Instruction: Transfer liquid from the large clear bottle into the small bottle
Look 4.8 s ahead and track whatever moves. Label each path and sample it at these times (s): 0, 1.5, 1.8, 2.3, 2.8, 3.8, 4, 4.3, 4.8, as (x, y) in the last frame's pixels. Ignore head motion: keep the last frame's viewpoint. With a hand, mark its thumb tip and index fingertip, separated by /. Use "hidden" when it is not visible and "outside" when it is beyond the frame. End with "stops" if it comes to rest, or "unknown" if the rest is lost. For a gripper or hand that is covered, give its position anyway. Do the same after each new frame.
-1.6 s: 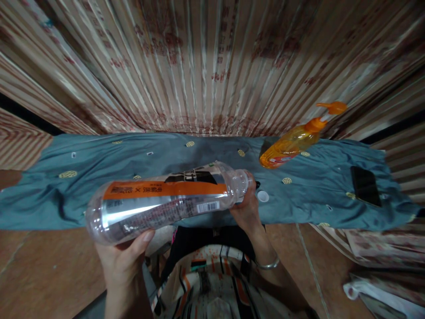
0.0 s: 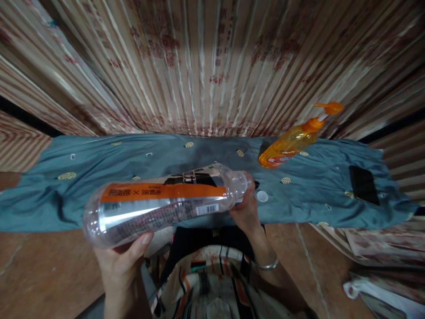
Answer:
left hand: (155, 227)/(128, 210) (154, 227)/(128, 208) (153, 229)/(126, 208) (152, 226)/(125, 206) (154, 225)/(128, 206) (152, 219)/(126, 200) (152, 221)/(123, 201) (153, 219)/(126, 197) (156, 221)/(126, 203)

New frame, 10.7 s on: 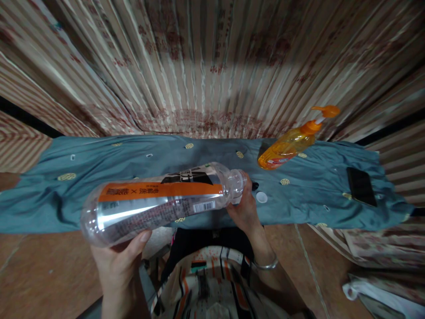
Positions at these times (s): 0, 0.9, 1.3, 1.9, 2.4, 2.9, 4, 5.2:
large clear plastic bottle with orange and silver label: (159, 205) (159, 204) (158, 203) (158, 205) (158, 205) (160, 204) (172, 198) (173, 201)
left hand: (154, 224)/(126, 208) (154, 224)/(122, 201) (151, 224)/(122, 200) (154, 225)/(122, 202) (156, 224)/(126, 201) (155, 224)/(130, 207) (158, 221)/(136, 205) (152, 226)/(138, 203)

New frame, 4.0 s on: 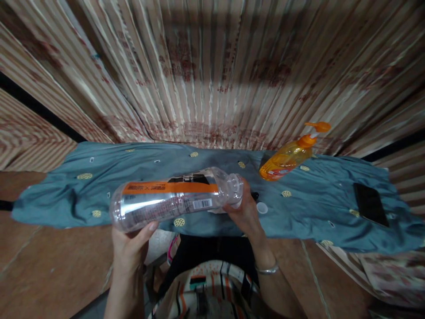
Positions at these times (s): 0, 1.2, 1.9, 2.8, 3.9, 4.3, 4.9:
large clear plastic bottle with orange and silver label: (174, 199) (175, 202) (171, 197) (166, 198) stops
left hand: (160, 218)/(142, 203) (154, 221)/(144, 201) (151, 211)/(140, 190) (148, 210)/(135, 194) (143, 210)/(131, 196) (146, 208)/(131, 191) (146, 209)/(133, 190)

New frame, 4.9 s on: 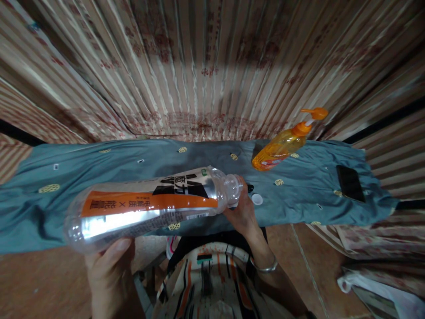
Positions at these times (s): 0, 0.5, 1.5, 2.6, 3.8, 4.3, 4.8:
left hand: (131, 227)/(112, 205) (132, 228)/(112, 202) (133, 224)/(108, 193) (132, 226)/(96, 193) (130, 230)/(116, 214) (139, 230)/(100, 202) (128, 232)/(98, 192)

